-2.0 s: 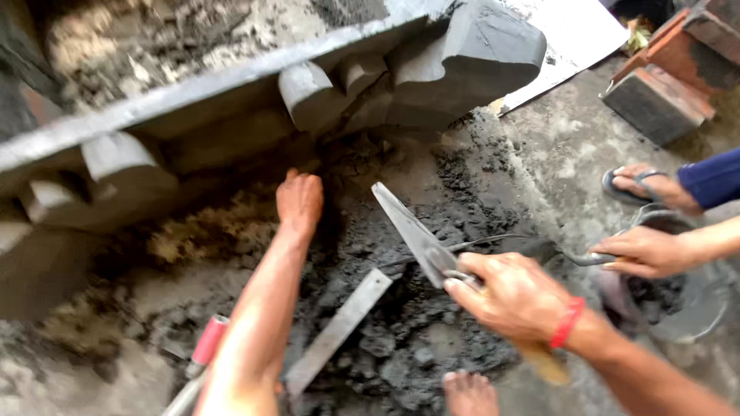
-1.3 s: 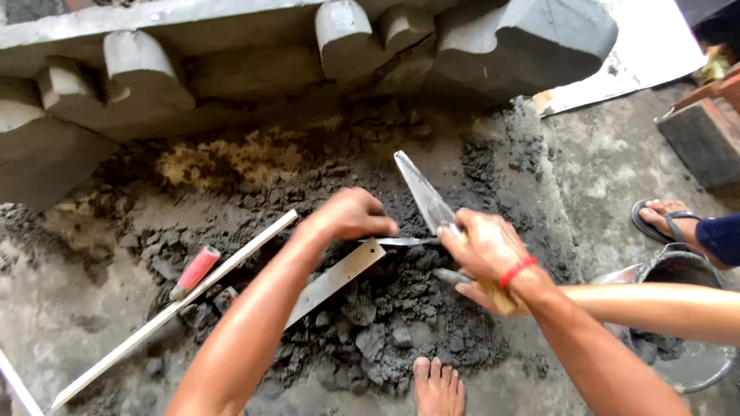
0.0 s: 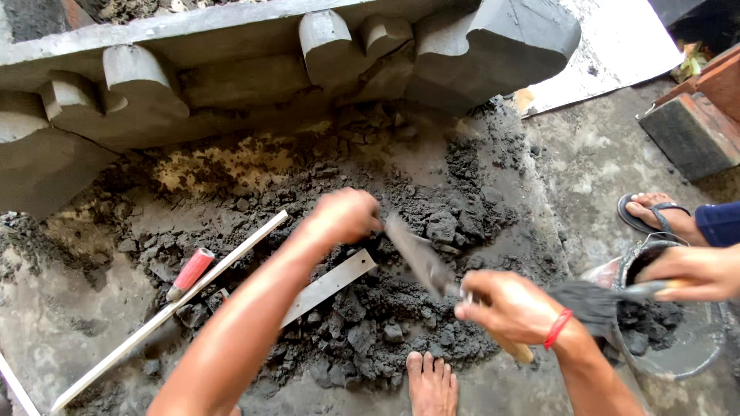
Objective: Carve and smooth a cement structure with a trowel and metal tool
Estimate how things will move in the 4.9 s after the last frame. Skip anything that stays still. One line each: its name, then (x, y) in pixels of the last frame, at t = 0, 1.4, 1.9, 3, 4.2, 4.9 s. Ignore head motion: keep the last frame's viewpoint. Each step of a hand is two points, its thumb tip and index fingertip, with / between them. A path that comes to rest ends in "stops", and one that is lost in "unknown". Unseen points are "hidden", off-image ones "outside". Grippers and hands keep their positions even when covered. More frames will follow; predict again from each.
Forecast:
wooden-handled pointed trowel: (453, 289) (358, 267) stops
long thin metal carving blade: hidden (317, 137) (321, 139) (329, 138) (344, 137) (351, 138)
left hand: (379, 232)/(367, 230) (329, 116)/(339, 124) (334, 121)/(340, 124) (341, 125)/(347, 129) (350, 125)/(357, 131) (358, 125)/(363, 135)
right hand: (458, 305)/(468, 306) (329, 143)/(326, 127) (335, 141)/(334, 130) (343, 145)/(342, 134) (356, 144)/(354, 135) (361, 142)/(358, 134)

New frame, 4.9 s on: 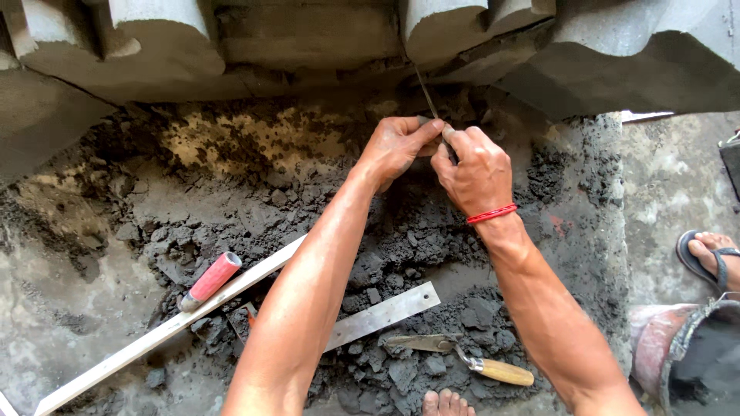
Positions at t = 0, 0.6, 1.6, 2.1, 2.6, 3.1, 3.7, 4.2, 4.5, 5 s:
wooden-handled pointed trowel: (458, 351) (458, 351) (458, 351) (458, 351) (458, 351) (458, 351) (458, 351) (458, 351) (458, 351) outside
long thin metal carving blade: (447, 148) (444, 160) (443, 175) (442, 168) (448, 165) (450, 187) (436, 165) (405, 205) (243, 240) (215, 318)
left hand: (445, 122)/(445, 133) (435, 116)/(437, 117) (416, 106)/(421, 104) (421, 112)/(423, 104) (428, 108)/(430, 100) (432, 103)/(433, 104) (392, 109)/(400, 113) (289, 87)/(322, 96) (169, 176)/(209, 192) (240, 346)/(242, 334)
right hand: (444, 144)/(442, 133) (440, 162)/(436, 144) (437, 164)/(432, 152) (441, 153)/(435, 142) (448, 149)/(441, 139) (456, 175)/(445, 170) (428, 156)/(428, 141) (406, 208)/(394, 190) (357, 285)/(360, 273) (479, 383)/(493, 385)

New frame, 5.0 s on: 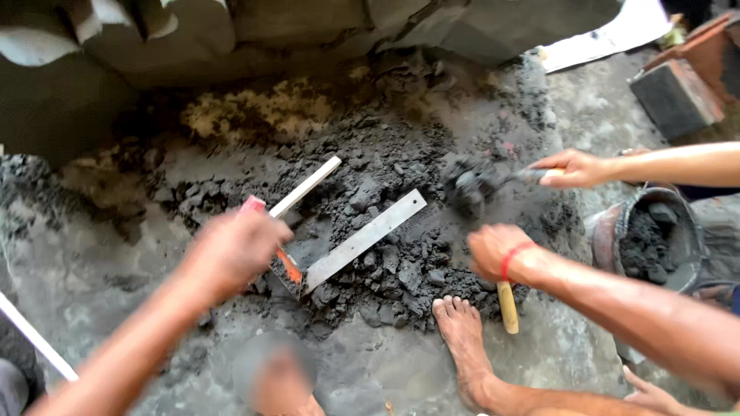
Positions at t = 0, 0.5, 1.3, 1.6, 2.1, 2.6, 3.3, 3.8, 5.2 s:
wooden-handled pointed trowel: (502, 281) (509, 262) (317, 331) stops
long thin metal carving blade: (272, 198) (256, 264) (49, 306) (91, 308) (184, 278) stops
steel try square with orange stock: (358, 243) (373, 216) (217, 211) (228, 283) (251, 286) stops
small red-handled trowel: (245, 210) (245, 210) (245, 210) (225, 227) (270, 205) (330, 78) (319, 54) stops
left hand: (289, 232)/(287, 228) (346, 263)/(329, 257) (197, 257)/(167, 250) (173, 323)/(169, 302) (245, 156)/(245, 170) (203, 154)/(206, 142) (195, 155)/(206, 140) stops
right hand: (472, 260)/(483, 261) (508, 273)/(516, 265) (210, 277)/(232, 273) (228, 238)/(231, 225) (270, 229)/(272, 214) (337, 69)/(331, 82) (327, 42)/(328, 55) stops

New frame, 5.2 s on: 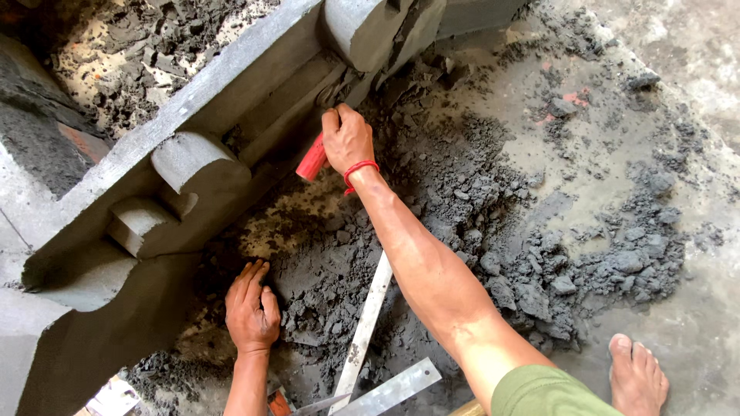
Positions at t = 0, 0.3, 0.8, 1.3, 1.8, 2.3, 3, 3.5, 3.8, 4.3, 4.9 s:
small red-handled trowel: (327, 132) (327, 131) (324, 134) (328, 129) (331, 125) (334, 118) (327, 131) (327, 131) (324, 143) (325, 134) (319, 140)
right hand: (330, 111)/(337, 130) (332, 111)/(337, 132) (328, 118)/(332, 141) (331, 108)/(335, 129) (338, 105)/(335, 124) (342, 101)/(329, 114) (331, 113)/(321, 128) (334, 115)/(325, 128) (332, 122)/(320, 135) (331, 117)/(324, 130) (323, 124)/(314, 137)

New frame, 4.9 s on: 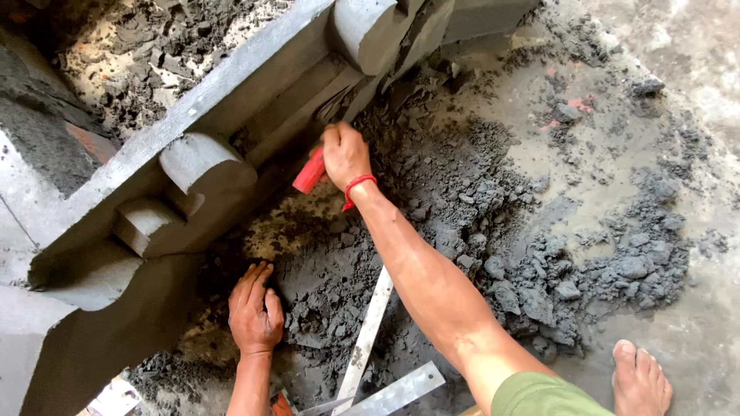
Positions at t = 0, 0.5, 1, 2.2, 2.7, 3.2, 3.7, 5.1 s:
long thin metal carving blade: (320, 408) (320, 408) (320, 408) (320, 408) (320, 408) (320, 408) (320, 408) (339, 373)
small red-handled trowel: (326, 143) (329, 143) (325, 150) (333, 153) (471, 232) (514, 307) (513, 300) (517, 254)
white straightedge strip: (369, 330) (369, 330) (369, 330) (369, 330) (369, 330) (367, 390) (378, 395) (378, 395)
left hand: (269, 288)/(271, 267) (269, 290)/(271, 269) (269, 291)/(271, 270) (270, 289)/(270, 268) (281, 276)/(279, 263) (416, 327)/(398, 322) (438, 401)/(443, 394) (354, 367)/(331, 381)
right hand: (331, 127)/(321, 139) (335, 126)/(326, 139) (329, 136)/(320, 148) (340, 136)/(330, 145) (472, 237)/(477, 256) (523, 339)/(542, 332) (528, 333)/(547, 326) (492, 289)/(487, 266)

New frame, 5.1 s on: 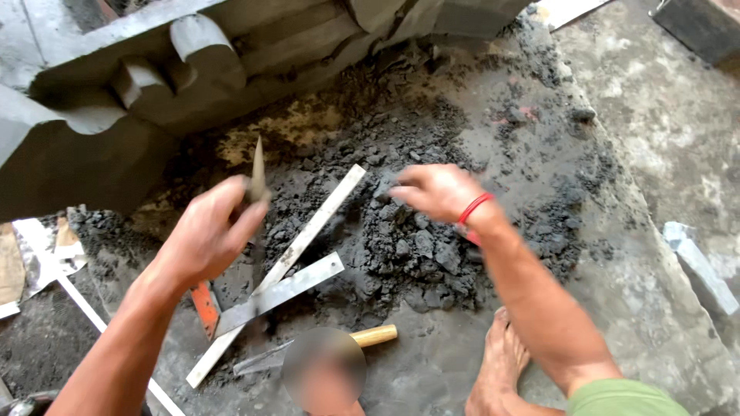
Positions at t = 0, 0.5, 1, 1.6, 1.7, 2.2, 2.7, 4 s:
long thin metal carving blade: (257, 220) (421, 186) (415, 166) (348, 208) (338, 205) (279, 135) (275, 134) (269, 138)
steel try square with orange stock: (275, 297) (275, 297) (293, 357) (272, 329) stops
small red-handled trowel: (439, 210) (450, 217) (461, 224) stops
white straightedge strip: (277, 273) (291, 252) (315, 321) (349, 299) stops
left hand: (269, 212)/(248, 219) (359, 192)/(346, 178) (378, 294)/(369, 290) (334, 155)/(331, 171) (315, 141)/(316, 161) (279, 118)/(289, 126) (269, 121)/(275, 116) (265, 126)/(267, 118)
right hand: (397, 200)/(402, 192) (419, 185)/(410, 172) (408, 161)/(399, 151) (342, 202)/(334, 184) (329, 199)/(325, 185) (278, 126)/(276, 117) (268, 123)/(268, 114) (265, 127)/(264, 117)

